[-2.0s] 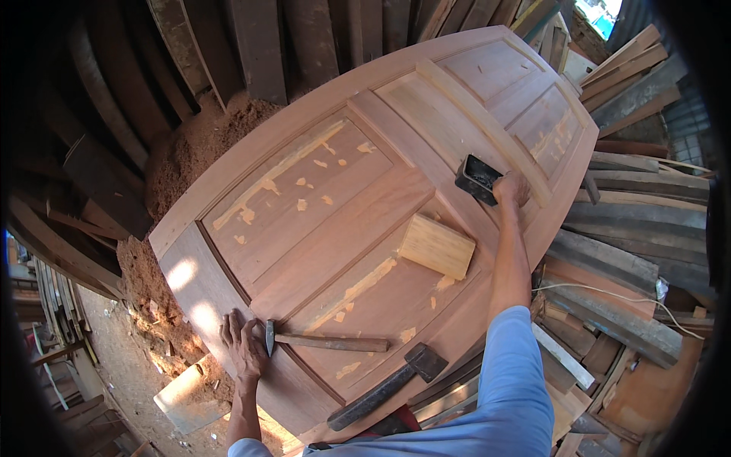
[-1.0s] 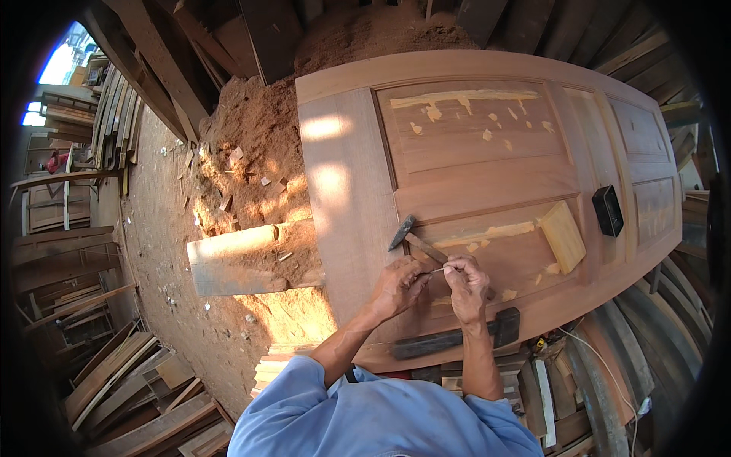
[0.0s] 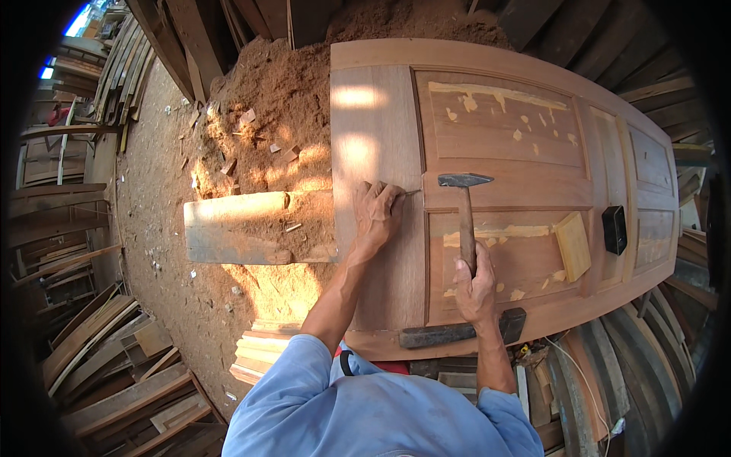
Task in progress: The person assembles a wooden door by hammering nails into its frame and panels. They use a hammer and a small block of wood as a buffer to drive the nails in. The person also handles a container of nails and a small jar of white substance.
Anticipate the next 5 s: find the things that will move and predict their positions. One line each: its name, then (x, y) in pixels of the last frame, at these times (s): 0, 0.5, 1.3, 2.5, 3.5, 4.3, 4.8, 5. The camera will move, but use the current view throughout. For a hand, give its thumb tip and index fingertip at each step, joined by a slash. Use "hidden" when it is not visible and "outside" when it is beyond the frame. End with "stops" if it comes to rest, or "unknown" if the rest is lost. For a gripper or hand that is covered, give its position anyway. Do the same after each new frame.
small hammer with wooden handle: (466, 219) (452, 217) (473, 215) (502, 239) (448, 215) (477, 215) (454, 208) (493, 217)
right hand: (461, 262)/(469, 242) (452, 256)/(466, 222) (465, 258)/(485, 223) (474, 266)/(505, 232) (456, 249)/(463, 217) (469, 261)/(489, 225) (463, 248)/(471, 211) (475, 257)/(499, 221)

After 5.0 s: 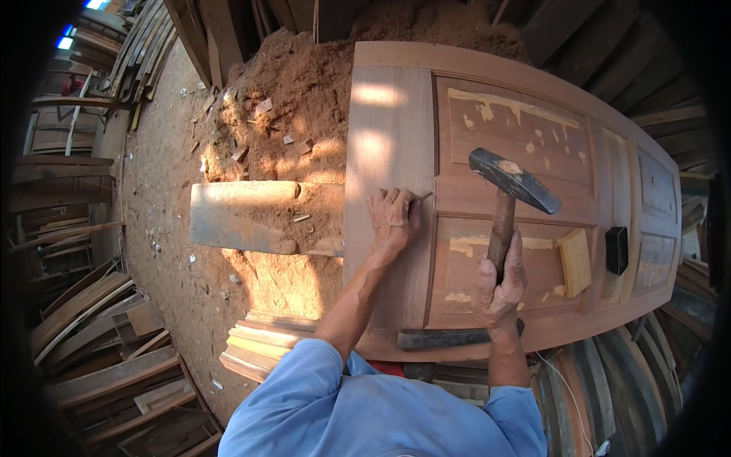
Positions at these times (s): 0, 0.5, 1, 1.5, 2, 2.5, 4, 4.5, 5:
small hammer with wooden handle: (503, 223) (486, 211) (472, 218) (511, 237) (474, 224) (508, 225) (461, 223) (500, 243) (485, 235)
thin metal nail: (423, 198) (422, 195) (421, 196) (422, 197) (425, 195) (416, 191) (421, 198) (393, 171) (393, 203)
left hand: (412, 203)/(412, 201) (412, 203)/(411, 200) (412, 202)/(411, 198) (412, 204)/(410, 199) (413, 203)/(413, 199) (409, 198)/(408, 195) (414, 206)/(412, 201) (382, 178)/(384, 175) (381, 207)/(386, 202)
right hand: (482, 261)/(509, 226) (477, 254)/(498, 217) (469, 257)/(486, 222) (481, 261)/(510, 228) (474, 257)/(494, 225) (490, 269)/(508, 237) (469, 254)/(477, 219) (486, 282)/(502, 255) (474, 268)/(488, 247)

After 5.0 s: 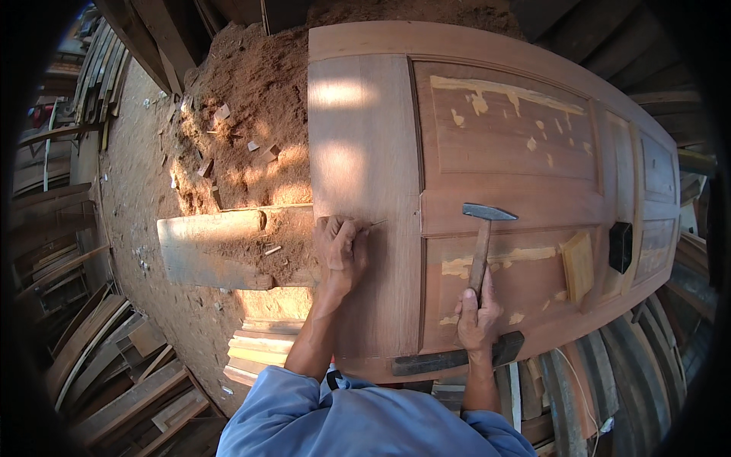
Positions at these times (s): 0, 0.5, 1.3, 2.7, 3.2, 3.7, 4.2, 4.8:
small hammer with wooden handle: (481, 251) (478, 242) (449, 248) (506, 267) (510, 267) (512, 272) (510, 273) (501, 349)
thin metal nail: (373, 225) (391, 230) (402, 221) (372, 198) hidden hidden hidden (453, 294)
left hand: (359, 230)/(365, 226) (374, 239)/(379, 228) (391, 229)/(392, 221) (361, 202)/(361, 197) (388, 253)/(394, 244) (379, 242)/(386, 232) (391, 232)/(399, 226) (445, 295)/(441, 291)
right hand: (469, 291)/(484, 263) (465, 280)/(475, 260) (447, 289)/(460, 255) (485, 293)/(495, 271) (481, 287)/(478, 285) (489, 285)/(488, 278) (486, 279)/(482, 275) (466, 340)/(465, 338)

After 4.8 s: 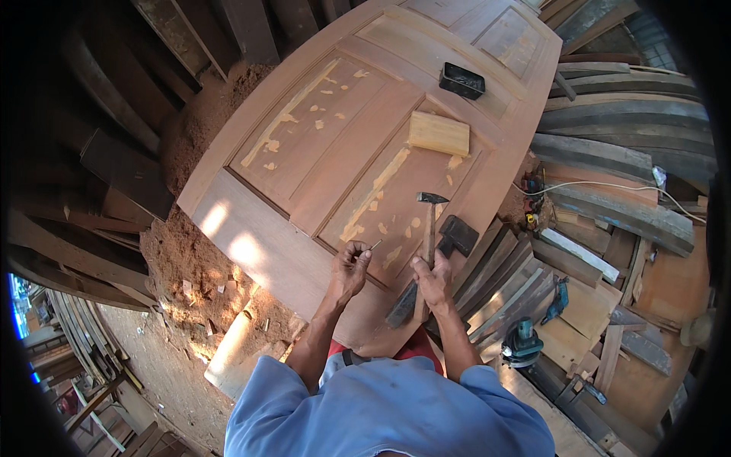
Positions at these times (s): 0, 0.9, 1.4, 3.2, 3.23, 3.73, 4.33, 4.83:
small hammer with wooden handle: (428, 240) (470, 251) (452, 271) (471, 238) (470, 236) (471, 199) (451, 125) (453, 118)
thin metal nail: (372, 246) (371, 299) (370, 328) hidden hidden hidden hidden hidden
left hand: (367, 252)/(365, 252) (419, 299)/(417, 296) (370, 329)/(364, 326) (350, 339)/(341, 333) (351, 338)/(342, 332) (355, 340)/(341, 337) (348, 342)/(334, 350) (305, 236)/(263, 266)
right hand: (417, 260)/(416, 259) (471, 258)/(476, 236) (375, 328)/(373, 324) (454, 226)/(464, 203) (454, 226)/(464, 204) (467, 202)/(462, 189) (444, 134)/(438, 121) (446, 134)/(444, 117)

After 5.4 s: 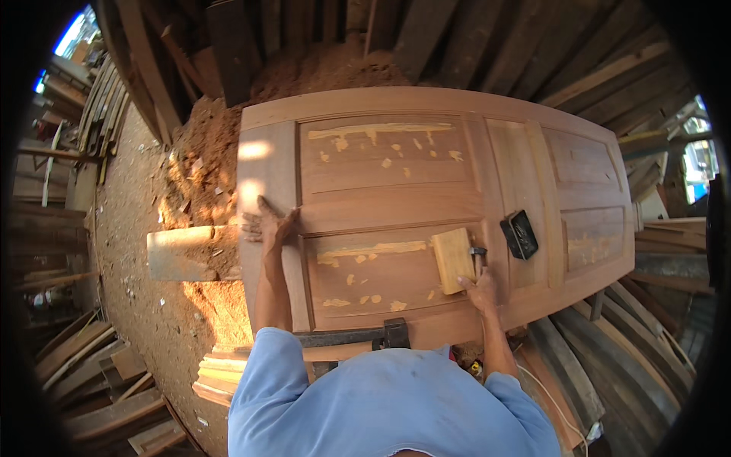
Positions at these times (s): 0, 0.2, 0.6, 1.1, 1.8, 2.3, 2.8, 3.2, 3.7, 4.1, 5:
small hammer with wooden handle: (479, 268) (477, 269) (485, 274) (537, 269) (526, 322) (533, 366) (554, 393) (554, 398) (539, 418) (522, 443) (463, 439)
black plastic nail container: (519, 234) (519, 234) (519, 234) (519, 234) (522, 289) (523, 357) (556, 374) (570, 383) (557, 405) (543, 430) outside
heavy dark mallet: (354, 336) (354, 336) (359, 336) (380, 311) (404, 280) (458, 317) hidden hidden hidden hidden hidden
left hand: (293, 212)/(259, 200) (290, 217)/(265, 202) (352, 342)/(352, 318) (367, 317)/(364, 300) (382, 284)/(375, 261) (516, 345)/(519, 314) (549, 358)/(551, 355) (571, 369)/(570, 366) (558, 395)/(555, 393) (544, 416)/(542, 415) outside
right hand: (462, 280)/(477, 272) (467, 271)/(477, 270) (475, 275)/(482, 274) (520, 260)/(525, 265) (521, 303)/(517, 307) (520, 363)/(518, 364) (548, 384)/(537, 388) (554, 385)/(547, 389) (539, 410)/(534, 409) (521, 440)/(516, 436) (468, 435)/(464, 431)

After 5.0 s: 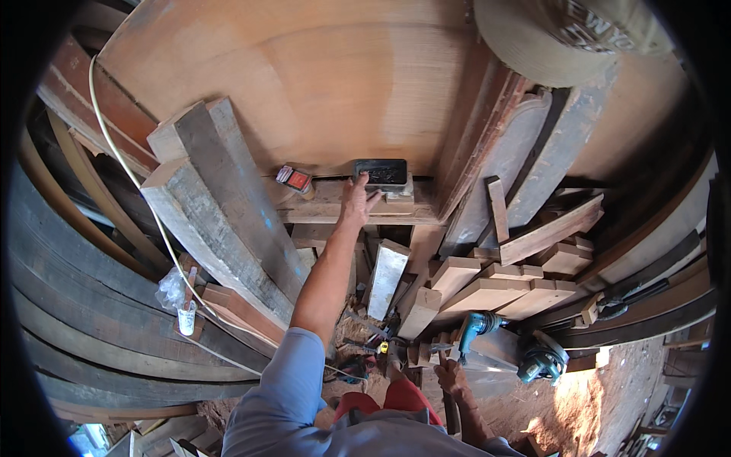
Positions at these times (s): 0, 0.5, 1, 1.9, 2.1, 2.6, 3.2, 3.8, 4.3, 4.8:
small hammer with wooden handle: (444, 366) (388, 338) (270, 411) outside outside stops
thin metal nail: hidden hidden hidden hidden hidden hidden hidden (203, 428) (210, 435) (216, 441)
small white jar of glue: (186, 321) (186, 321) (186, 321) (186, 321) (186, 321) (186, 321) (173, 323) (209, 416) (207, 431) (211, 432)
flat wooden stirring stick: (191, 286) (191, 286) (191, 286) (191, 286) (191, 286) (191, 286) (159, 306) (197, 414) (197, 452) (193, 449)
left hand: (360, 170)/(355, 172) (342, 327)/(334, 314) (261, 393)/(265, 387) outside (247, 433)/(229, 433) (219, 303)/(187, 292) (192, 316)/(176, 314) (229, 402)/(202, 400) (223, 413)/(195, 417) (227, 415)/(201, 420)
right hand: (435, 367)/(439, 368) (382, 337)/(390, 332) (276, 381)/(275, 377) (262, 413)/(261, 411) (261, 411)/(260, 409) (332, 393)/(329, 387) (312, 380)/(305, 377) (213, 434)/(205, 429) (222, 439)/(209, 436) (226, 447)/(217, 441)

